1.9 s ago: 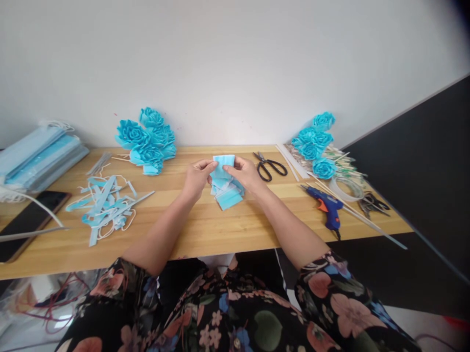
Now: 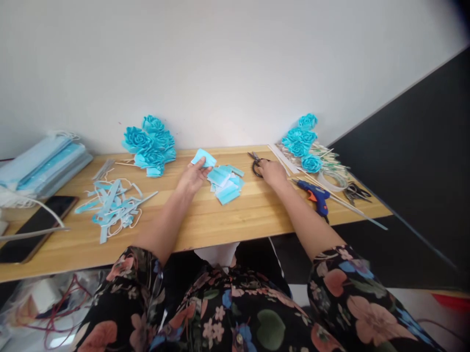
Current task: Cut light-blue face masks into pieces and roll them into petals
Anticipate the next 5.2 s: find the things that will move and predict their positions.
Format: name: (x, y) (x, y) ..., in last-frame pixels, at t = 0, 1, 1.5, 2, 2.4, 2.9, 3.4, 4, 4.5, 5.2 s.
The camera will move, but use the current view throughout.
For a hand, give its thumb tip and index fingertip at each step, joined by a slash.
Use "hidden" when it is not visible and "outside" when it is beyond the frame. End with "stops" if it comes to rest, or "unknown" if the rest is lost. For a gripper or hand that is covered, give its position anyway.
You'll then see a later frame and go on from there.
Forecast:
black-handled scissors: (258, 164) (239, 185) (239, 183) (236, 179) (233, 173) (234, 176) stops
left hand: (207, 156)/(204, 157) (207, 156)/(205, 157) (207, 157)/(205, 158) (215, 159)/(213, 162) (210, 156)/(207, 159) (211, 158)/(208, 160) (209, 158)/(208, 159) (213, 158)/(212, 159) (217, 160)/(216, 162) (216, 160)/(217, 163)
right hand: (258, 167)/(260, 167) (238, 173)/(224, 181) (238, 171)/(223, 179) (235, 168)/(221, 176) (233, 158)/(219, 171) (233, 161)/(219, 171) (231, 163)/(220, 175) (233, 165)/(218, 175) (233, 164)/(217, 168) (229, 167)/(216, 167)

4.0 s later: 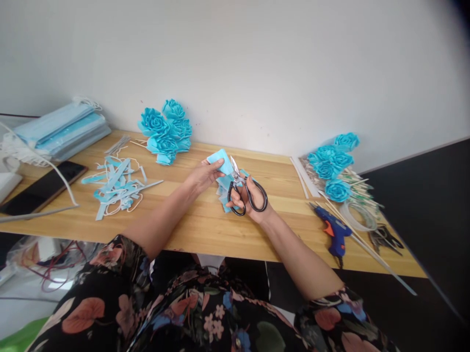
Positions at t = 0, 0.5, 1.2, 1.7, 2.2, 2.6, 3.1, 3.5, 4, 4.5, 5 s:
black-handled scissors: (244, 189) (246, 188) (245, 189) (246, 189) (247, 189) (247, 189) (289, 170) (283, 184) stops
folded light-blue mask piece: (220, 161) (225, 165) (225, 165) (226, 169) (227, 169) (227, 169) (222, 165) (221, 165) (226, 169) (230, 164) (233, 172)
left hand: (227, 159)/(226, 161) (231, 164)/(230, 165) (230, 163)/(230, 166) (233, 168)/(233, 171) (234, 168)/(233, 172) (233, 168)/(232, 171) (228, 163)/(225, 167) (228, 162)/(224, 165) (233, 168)/(231, 170) (230, 164)/(227, 168) (233, 166)/(226, 175)
right hand: (247, 174)/(228, 180) (248, 174)/(229, 172) (243, 175)/(228, 170) (249, 175)/(229, 173) (248, 176)/(231, 170) (249, 176)/(233, 168) (279, 164)/(283, 159) (272, 186)/(280, 176) (233, 172)/(233, 173) (238, 165)/(241, 173) (240, 162)/(249, 176)

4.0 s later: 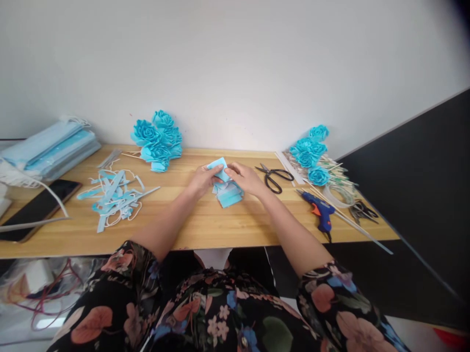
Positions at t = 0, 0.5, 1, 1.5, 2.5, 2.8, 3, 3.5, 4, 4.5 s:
folded light-blue mask piece: (220, 168) (223, 164) (226, 170) (230, 172) (224, 162) (224, 162) (224, 162) (226, 166) (229, 168) (230, 168)
right hand: (226, 169)/(225, 171) (229, 163)/(233, 171) (231, 160)/(241, 172) (234, 163)/(243, 174) (230, 165)/(236, 176) (231, 165)/(236, 175) (231, 165)/(235, 174) (232, 163)/(234, 171) (235, 162)/(240, 173) (235, 162)/(240, 173)

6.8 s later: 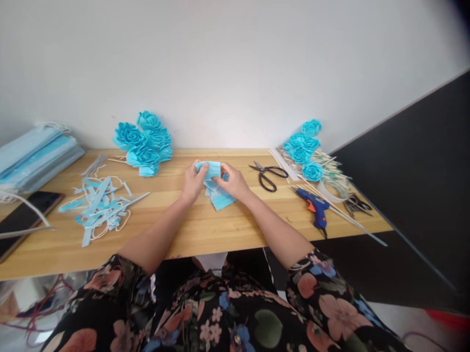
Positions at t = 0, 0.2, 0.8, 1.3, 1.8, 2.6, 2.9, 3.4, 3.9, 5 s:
black-handled scissors: (267, 174) (267, 174) (262, 176) (241, 181) (259, 173) stops
folded light-blue mask piece: (209, 171) (206, 169) (202, 163) (201, 163) (209, 168) (212, 162) (218, 166) (220, 169) stops
left hand: (208, 165)/(204, 172) (204, 162)/(201, 167) (199, 158)/(198, 165) (199, 155)/(197, 164) (209, 161)/(208, 170) (213, 165)/(207, 176) (218, 171)/(212, 177) (217, 170)/(209, 178) (215, 167)/(210, 177) (214, 164)/(207, 177)
right hand: (213, 179)/(213, 172) (215, 176)/(212, 166) (265, 180)/(263, 174) (239, 173)/(229, 171) (258, 174)/(259, 166) (221, 157)/(224, 161) (221, 163)/(219, 163) (225, 164)/(226, 169) (225, 164)/(226, 170) (224, 165)/(229, 173)

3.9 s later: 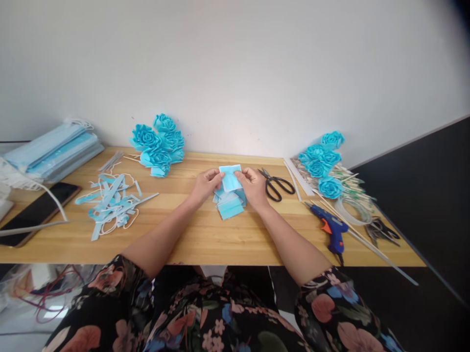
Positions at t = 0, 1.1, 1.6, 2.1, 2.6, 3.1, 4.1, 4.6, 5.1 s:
folded light-blue mask piece: (231, 177) (230, 179) (229, 177) (227, 176) (241, 169) (229, 178) stops
right hand: (236, 172)/(237, 178) (235, 172)/(239, 181) (236, 172)/(237, 180) (231, 175)/(232, 172) (245, 165)/(246, 172) (234, 174)/(233, 175) (233, 174)/(234, 177) (235, 172)/(238, 179) (236, 172)/(238, 178)

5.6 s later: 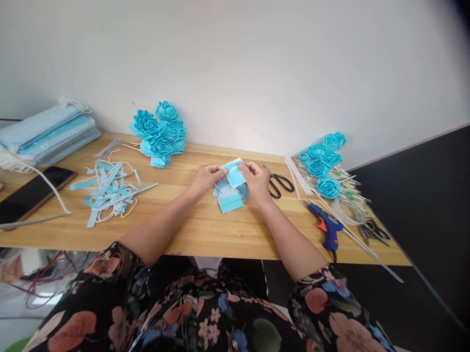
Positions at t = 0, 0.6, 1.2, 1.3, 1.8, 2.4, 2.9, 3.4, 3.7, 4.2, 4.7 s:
folded light-blue mask piece: (235, 172) (235, 173) (235, 173) (235, 173) (229, 177) (225, 167) (225, 167) (227, 167) (228, 171) (230, 173) (231, 173)
left hand: (231, 170)/(224, 177) (231, 172)/(224, 177) (230, 171)/(225, 178) (230, 171)/(225, 178) (234, 174)/(228, 177) (224, 164)/(222, 167) (225, 165)/(222, 166) (226, 166)/(223, 167) (229, 167)/(225, 170) (230, 166)/(227, 171) (233, 172)/(227, 177)
right hand: (240, 165)/(241, 173) (241, 164)/(240, 170) (241, 164)/(242, 171) (241, 164)/(242, 171) (234, 169)/(236, 175) (231, 175)/(235, 180) (234, 173)/(239, 178) (231, 173)/(234, 172) (236, 168)/(238, 175) (233, 170)/(234, 175) (237, 167)/(239, 175)

